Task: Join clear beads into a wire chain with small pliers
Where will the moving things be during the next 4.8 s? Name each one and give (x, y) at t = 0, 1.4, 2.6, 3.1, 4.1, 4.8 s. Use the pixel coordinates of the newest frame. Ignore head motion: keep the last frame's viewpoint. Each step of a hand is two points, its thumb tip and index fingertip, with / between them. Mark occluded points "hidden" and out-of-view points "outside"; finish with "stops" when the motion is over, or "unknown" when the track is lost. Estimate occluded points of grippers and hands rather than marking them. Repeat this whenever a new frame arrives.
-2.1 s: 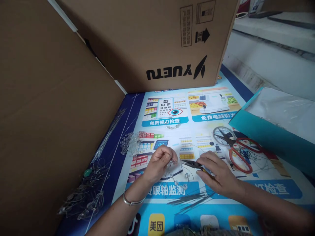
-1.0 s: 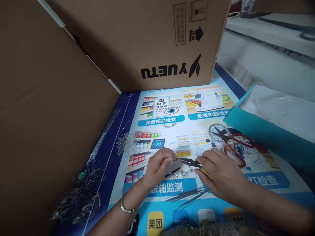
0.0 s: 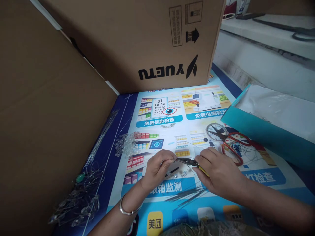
small yellow-handled pliers: (193, 163) (193, 164) (196, 155) stops
clear bead wire chain: (177, 171) (177, 172) (172, 169) (173, 168) (173, 166) (174, 161)
left hand: (171, 161)/(174, 160) (172, 162)/(176, 162) (164, 155)/(165, 158) (166, 151)/(166, 154) (167, 151)/(167, 154) (168, 147)/(168, 150)
right hand: (196, 168)/(196, 163) (196, 169)/(196, 165) (201, 164)/(197, 154) (199, 159)/(195, 152) (196, 160)/(193, 154) (196, 159)/(193, 152)

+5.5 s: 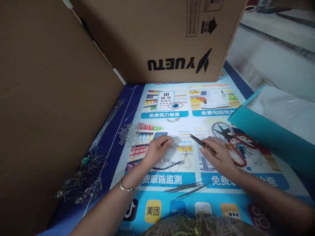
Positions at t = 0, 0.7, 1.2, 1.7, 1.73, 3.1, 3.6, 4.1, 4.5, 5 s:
small yellow-handled pliers: (202, 144) (181, 168) (173, 168) (183, 163) (185, 162) (197, 152) (200, 151) (200, 152) (200, 150) (207, 146)
clear bead wire chain: (175, 153) (166, 143) (166, 144) (167, 144) (168, 144) (173, 149) (181, 150) (182, 151) (183, 150) (182, 148)
left hand: (172, 141)/(174, 142) (158, 130)/(161, 131) (160, 130)/(164, 131) (163, 132)/(167, 133) (164, 133)/(167, 134) (170, 139)/(172, 132) (184, 157)/(188, 155) (184, 156)/(186, 151) (185, 155)/(186, 157) (183, 160)/(190, 157)
right hand: (203, 150)/(201, 143) (183, 174)/(184, 168) (175, 174)/(176, 168) (185, 170)/(184, 162) (187, 169)/(186, 160) (200, 158)/(196, 150) (203, 159)/(200, 149) (202, 159)/(200, 149) (203, 157)/(202, 148) (210, 152)/(209, 143)

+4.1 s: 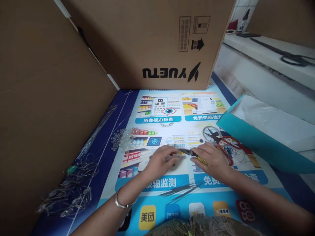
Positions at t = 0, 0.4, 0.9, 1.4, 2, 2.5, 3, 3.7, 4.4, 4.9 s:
small yellow-handled pliers: (192, 153) (192, 152) (198, 148) (200, 152) (195, 150) (190, 145) (189, 146) (192, 145) (192, 145) (188, 147)
clear bead wire chain: (175, 153) (176, 153) (175, 151) (175, 152) (175, 152) (169, 157) (168, 157) (167, 157) (166, 159) (167, 159)
left hand: (177, 158)/(179, 153) (178, 157)/(180, 159) (177, 162)/(183, 159) (177, 168)/(180, 170) (174, 172)/(177, 175) (151, 176)/(155, 176) unknown
right hand: (194, 160)/(192, 151) (195, 158)/(193, 149) (201, 153)/(200, 145) (201, 157)/(201, 150) (196, 155)/(196, 149) (194, 147)/(194, 147) (194, 149)/(195, 148) (194, 150)/(194, 144) (193, 152)/(191, 145) (189, 152)/(186, 146)

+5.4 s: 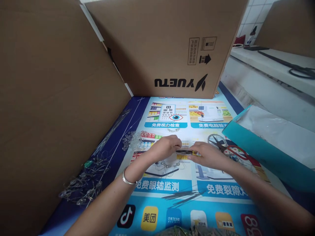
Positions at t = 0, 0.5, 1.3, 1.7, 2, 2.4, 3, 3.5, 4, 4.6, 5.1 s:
clear bead wire chain: (171, 163) (169, 161) (170, 163) (172, 162) (173, 162) stops
left hand: (177, 146)/(180, 149) (172, 142)/(175, 142) (172, 151)/(170, 148) (175, 148)/(174, 148) (173, 146)/(174, 148) (174, 145)/(174, 149) (174, 142)/(175, 145) (177, 143)/(177, 147) (177, 143)/(176, 148) (178, 146)/(181, 146) (176, 144)/(176, 147)
right hand: (189, 157)/(187, 153) (188, 155)/(186, 150) (187, 152)/(187, 148) (189, 153)/(189, 148) (188, 152)/(188, 148) (189, 151)/(189, 148) (191, 150)/(190, 147) (191, 151)/(191, 147) (192, 152)/(190, 148) (191, 153)/(189, 149) (194, 152)/(193, 147)

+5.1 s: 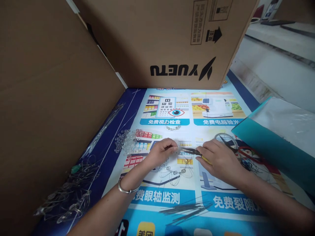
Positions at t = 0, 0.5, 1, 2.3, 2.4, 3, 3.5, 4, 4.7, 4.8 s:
small yellow-handled pliers: (195, 152) (189, 158) (190, 157) (191, 157) stops
left hand: (177, 147)/(177, 150) (178, 148)/(179, 151) (178, 149)/(179, 153) (178, 149)/(177, 153) (178, 150)/(177, 153) (177, 152)/(180, 153) (177, 150)/(177, 152) (176, 150)/(177, 151) (175, 150)/(174, 144) (175, 150)/(172, 144)
right hand: (199, 158)/(197, 151) (195, 161)/(192, 157) (196, 161)/(192, 156) (196, 161)/(195, 157) (196, 160)/(195, 157) (199, 162)/(196, 157) (197, 162)/(195, 157) (194, 163)/(194, 159) (194, 161)/(193, 156) (194, 160)/(193, 155)

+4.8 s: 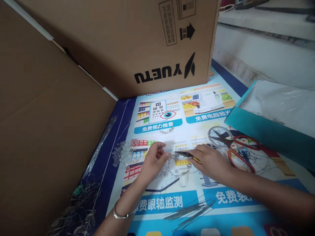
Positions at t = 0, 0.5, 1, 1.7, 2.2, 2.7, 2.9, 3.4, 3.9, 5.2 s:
small yellow-handled pliers: (189, 155) (189, 154) (187, 155) (187, 156) (187, 156) (188, 156) (188, 157) (187, 159) (186, 160) (185, 165)
clear bead wire chain: (177, 168) (175, 167) (173, 171) (172, 174) (172, 175) (172, 174) (168, 172) (168, 173) (171, 176) (175, 179)
left hand: (170, 153)/(167, 147) (171, 151)/(168, 152) (171, 155)/(170, 156) (173, 160)/(171, 157) (172, 160)/(174, 159) (173, 158)/(175, 159) (173, 157)/(174, 160) (173, 156)/(172, 159) (171, 156)/(172, 160) (168, 161)/(168, 163)
right hand: (191, 159)/(190, 154) (191, 159)/(188, 152) (190, 159)/(188, 153) (191, 159)/(187, 153) (191, 159)/(187, 153) (192, 158)/(189, 154) (192, 159)/(189, 154) (190, 163)/(190, 160) (192, 161)/(192, 161) (190, 166)/(187, 162)

